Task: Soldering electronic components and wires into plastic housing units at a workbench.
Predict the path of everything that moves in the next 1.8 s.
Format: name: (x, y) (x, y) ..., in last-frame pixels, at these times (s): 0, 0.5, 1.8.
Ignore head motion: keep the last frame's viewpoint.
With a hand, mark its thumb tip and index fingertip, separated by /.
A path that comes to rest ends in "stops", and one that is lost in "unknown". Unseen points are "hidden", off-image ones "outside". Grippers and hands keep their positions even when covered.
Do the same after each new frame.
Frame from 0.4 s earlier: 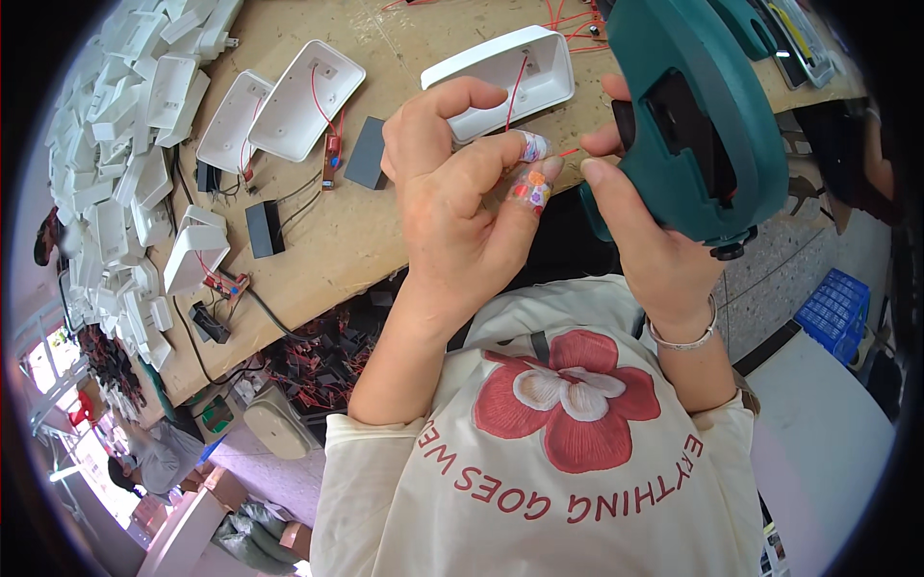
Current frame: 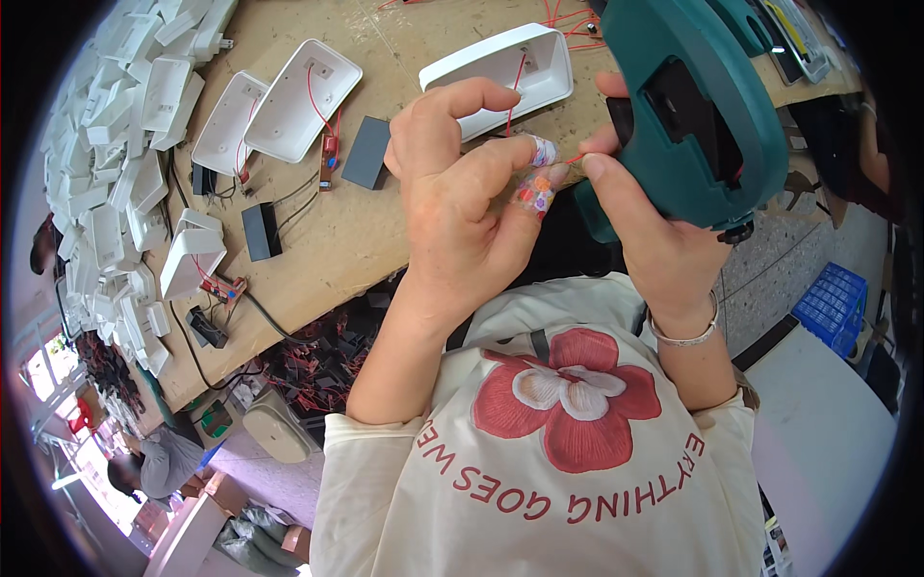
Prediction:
green soldering gun: (693, 115) (697, 120) (752, 256)
thin red wire: (569, 159) (570, 160) (542, 94)
left hand: (544, 172)/(537, 147) (540, 169)/(536, 145) (521, 115)/(511, 102)
right hand: (600, 168)/(625, 83) (604, 171)/(635, 91) (696, 301)/(719, 234)

